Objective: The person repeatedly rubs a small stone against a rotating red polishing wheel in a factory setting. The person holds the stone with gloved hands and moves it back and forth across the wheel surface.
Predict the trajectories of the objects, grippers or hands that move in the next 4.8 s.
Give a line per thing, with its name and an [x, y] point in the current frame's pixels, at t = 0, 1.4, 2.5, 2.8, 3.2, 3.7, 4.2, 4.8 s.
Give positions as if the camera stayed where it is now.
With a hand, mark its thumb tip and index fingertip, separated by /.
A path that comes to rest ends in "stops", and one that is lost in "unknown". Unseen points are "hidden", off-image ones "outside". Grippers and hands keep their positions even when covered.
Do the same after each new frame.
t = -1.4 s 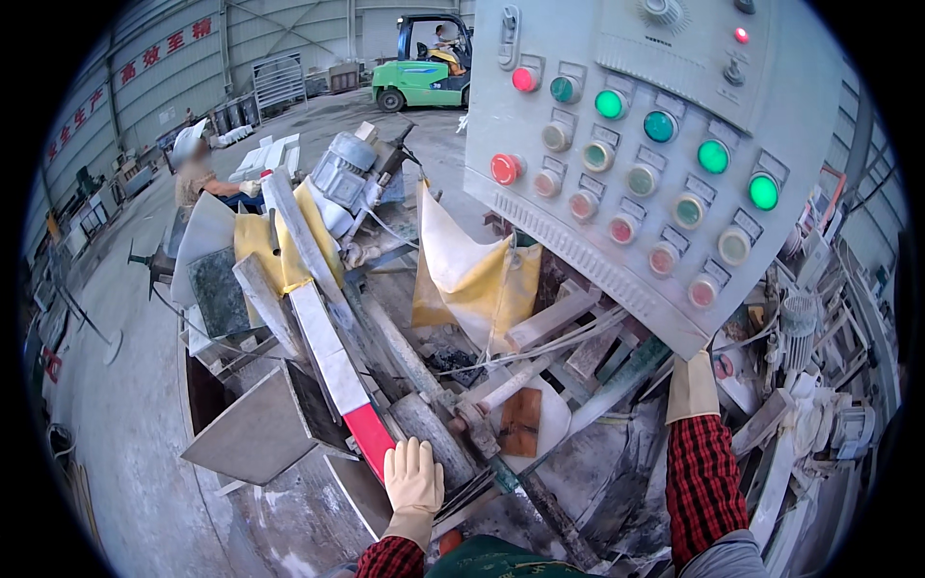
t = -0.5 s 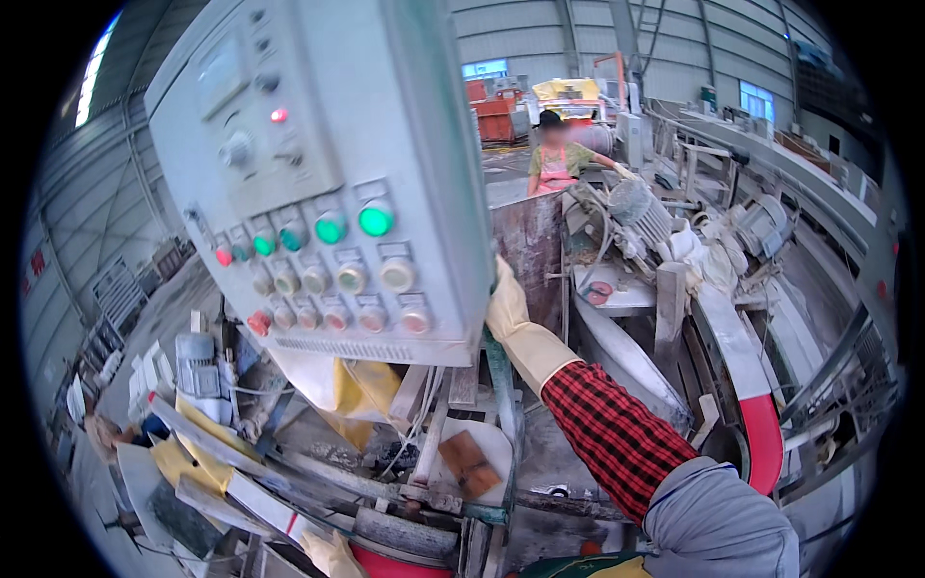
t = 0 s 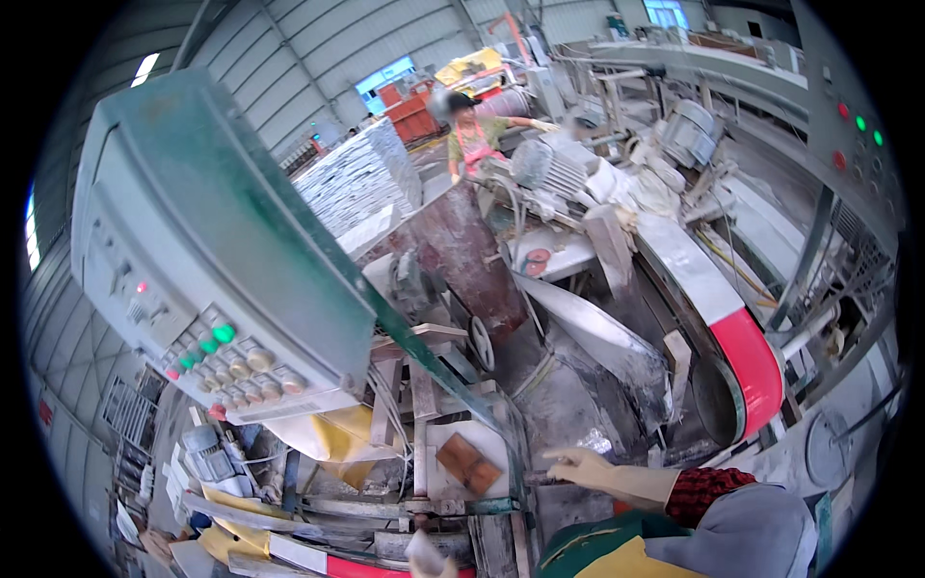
small white stone tile: [425, 552] [734, 331] hidden hidden hidden hidden hidden hidden
left hand: [448, 552]/[424, 541] [540, 488]/[526, 474] [355, 553]/[328, 557] [347, 548]/[324, 557] [342, 546]/[323, 557] [355, 548]/[326, 557] [351, 550]/[329, 562] [365, 555]/[342, 565]
right hand: [549, 471]/[541, 453] [743, 339]/[742, 331] [552, 452]/[548, 438] [576, 463]/[575, 451] [594, 463]/[594, 452] [577, 482]/[572, 471] [596, 480]/[592, 468] [593, 474]/[588, 464]

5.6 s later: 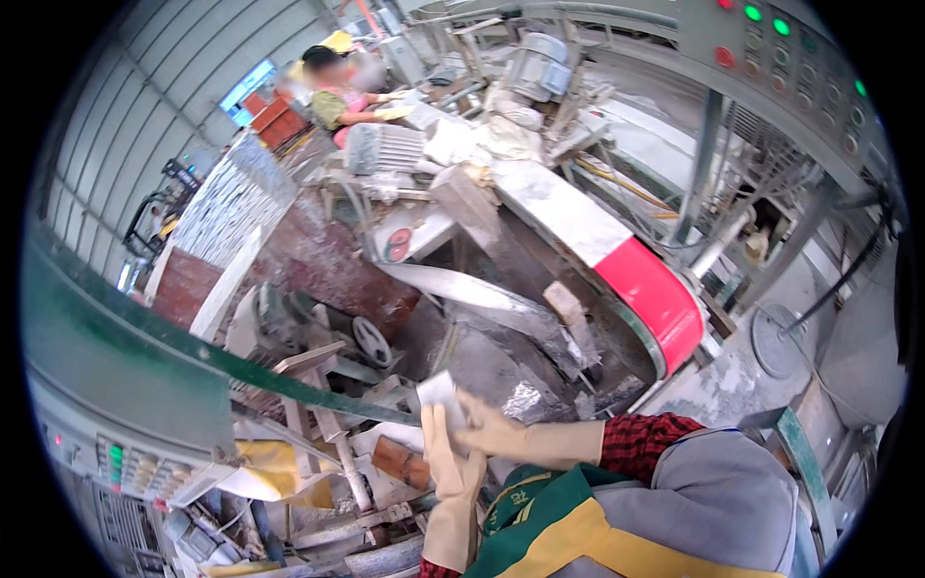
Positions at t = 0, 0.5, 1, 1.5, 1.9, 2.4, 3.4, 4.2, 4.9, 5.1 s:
small white stone tile: [441, 400] [625, 264] [616, 262] [617, 258] hidden hidden hidden hidden hidden hidden
small white stone tile: hidden hidden hidden hidden hidden outside outside [401, 479] [629, 266] [636, 261]
left hand: [478, 438]/[439, 413] [480, 446]/[457, 420] [461, 457]/[440, 437] [344, 526]/[361, 516] outside outside outside [406, 497]/[388, 478] [470, 447]/[458, 428] [463, 453]/[451, 436]
right hand: [458, 433]/[449, 390] [611, 280]/[643, 260] [635, 268]/[645, 256] [528, 340]/[525, 323] [474, 402]/[467, 390] [452, 437]/[444, 427] [497, 439]/[489, 429] [430, 480]/[422, 455] [618, 280]/[648, 259] [626, 277]/[653, 252]

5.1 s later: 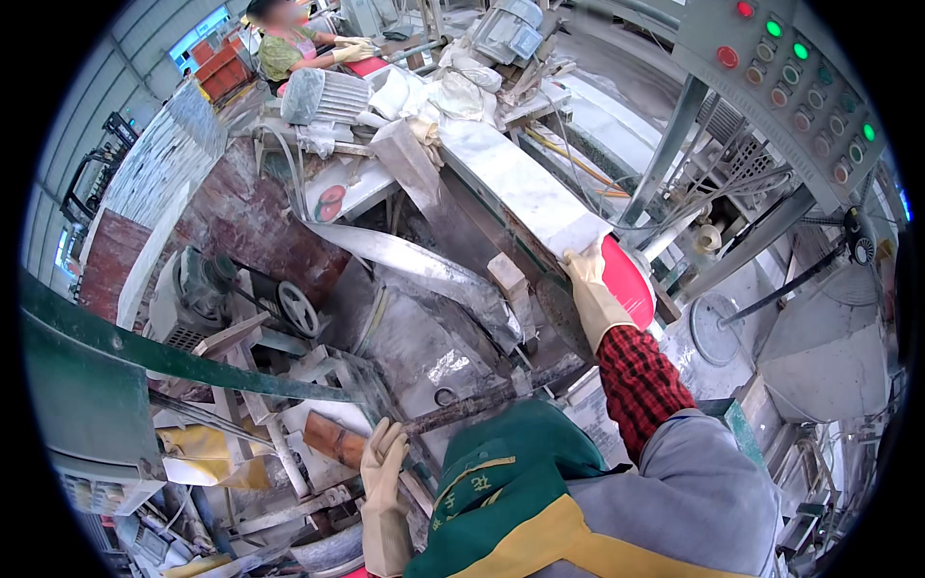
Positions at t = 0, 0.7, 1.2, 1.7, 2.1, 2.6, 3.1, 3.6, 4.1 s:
left hand: [399, 442]/[385, 423] [322, 514]/[316, 507] [321, 573]/outside [318, 571]/[306, 577] [319, 566]/[308, 572] [324, 569]/[311, 575] [327, 567]/[313, 575] [332, 567]/[316, 574] [335, 566]/[318, 573]
right hand: [566, 254]/[596, 229] [523, 266]/[524, 251] [219, 369]/[192, 311] [179, 280]/[173, 280] [178, 300]/[174, 277] [169, 300]/[164, 294] [164, 310]/[159, 304] [165, 314]/[160, 301] [177, 289]/[172, 281]

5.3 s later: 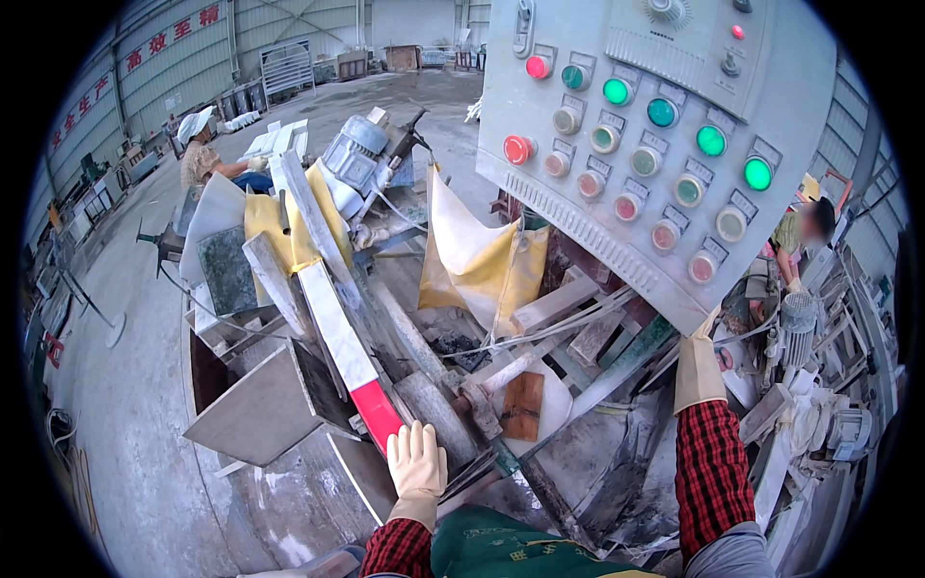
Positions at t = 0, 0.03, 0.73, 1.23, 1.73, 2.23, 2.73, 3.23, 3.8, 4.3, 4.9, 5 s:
small white stone tile: hidden hidden [345, 356] [353, 361] [355, 365] [442, 439] [690, 495] [731, 543] hidden hidden hidden hidden
left hand: [441, 451]/[428, 427] [441, 451]/[429, 427] [400, 381]/[360, 356] [385, 379]/[359, 362] [384, 388]/[362, 371] [456, 460]/[433, 430] [526, 466]/[538, 431] [393, 410]/[381, 380] [439, 451]/[422, 426] [403, 397]/[373, 371] [380, 358]/[350, 336] [379, 358]/[350, 337]
right hand: [718, 274]/[707, 258] [718, 274]/[707, 258] [716, 275]/[709, 256] [699, 281]/[706, 265] [694, 276]/[700, 264] [596, 449]/[603, 425] [674, 510]/[694, 495] [725, 550]/[736, 561] [719, 558]/[733, 549] [701, 529]/[702, 515] [649, 505]/[656, 495] [643, 506]/[649, 495]

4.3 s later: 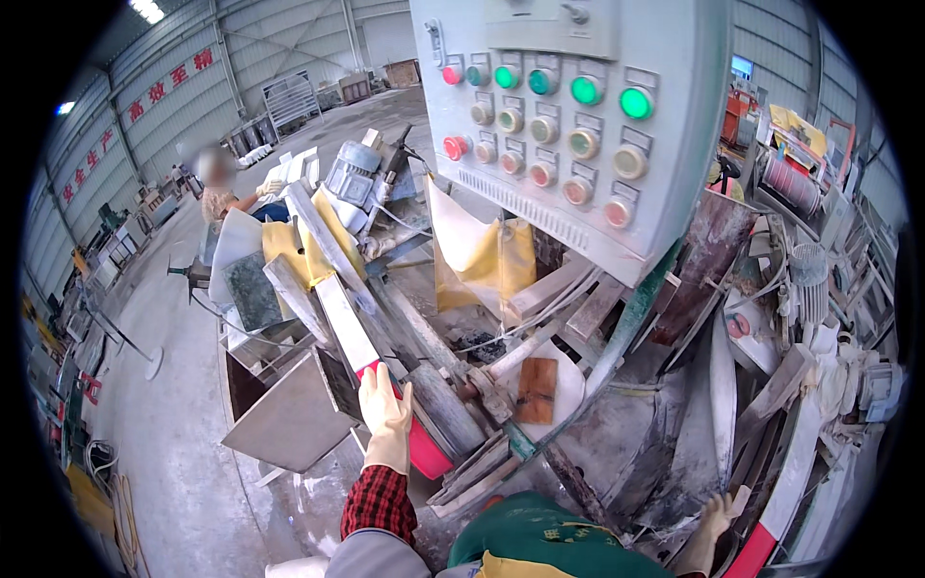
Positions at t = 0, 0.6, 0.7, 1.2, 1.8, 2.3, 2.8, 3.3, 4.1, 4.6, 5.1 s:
small white stone tile: hidden [352, 342] [352, 342] [354, 345] [363, 358] [425, 420] [661, 450] [759, 527] hidden hidden hidden
left hand: [409, 387]/[380, 365] [389, 354]/[361, 337] [388, 355]/[361, 338] [390, 363]/[364, 344] [395, 377]/[370, 357] [452, 441]/[418, 413] [547, 449]/[550, 412] [393, 401]/[370, 378] [428, 425]/[408, 403] [432, 436]/[404, 409] [388, 381]/[364, 360]
right hand: [729, 506]/[730, 491] [669, 483]/[676, 473] [662, 484]/[668, 472] [641, 491]/[647, 481] [631, 504]/[637, 493] [586, 473]/[580, 463] [654, 462]/[674, 438] [749, 529]/[763, 532] [740, 551]/[747, 547] [760, 523]/[768, 519] [678, 505]/[677, 505]

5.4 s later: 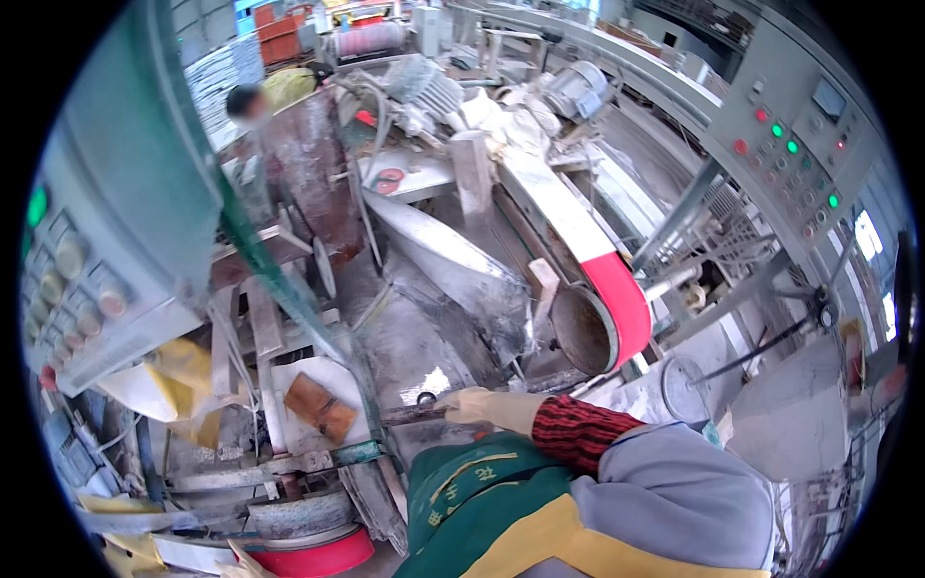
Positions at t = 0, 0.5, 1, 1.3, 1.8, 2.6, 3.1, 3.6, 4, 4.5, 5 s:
small white stone tile: hidden [223, 562] [223, 562] [223, 562] [223, 562] [231, 561] [238, 562] [284, 557] [362, 413] [581, 280] [597, 256]
left hand: [232, 538]/[218, 558] [238, 540]/[220, 556] [238, 539]/[220, 554] [241, 539]/[224, 556] [245, 541]/[227, 556] [250, 541]/[233, 555] [255, 544]/[239, 556] [319, 546]/[291, 554] [399, 442]/[362, 421] [285, 528]/[253, 530] [294, 540]/[262, 540]
right hand: [448, 417]/[435, 407] [500, 385]/[497, 384] [458, 408]/[453, 399] [484, 399]/[479, 392] [483, 402]/[477, 397] [487, 405]/[473, 399] [485, 407]/[478, 404] [482, 425]/[473, 418] [392, 413]/[375, 399] [573, 294]/[590, 273] [593, 264]/[603, 253]

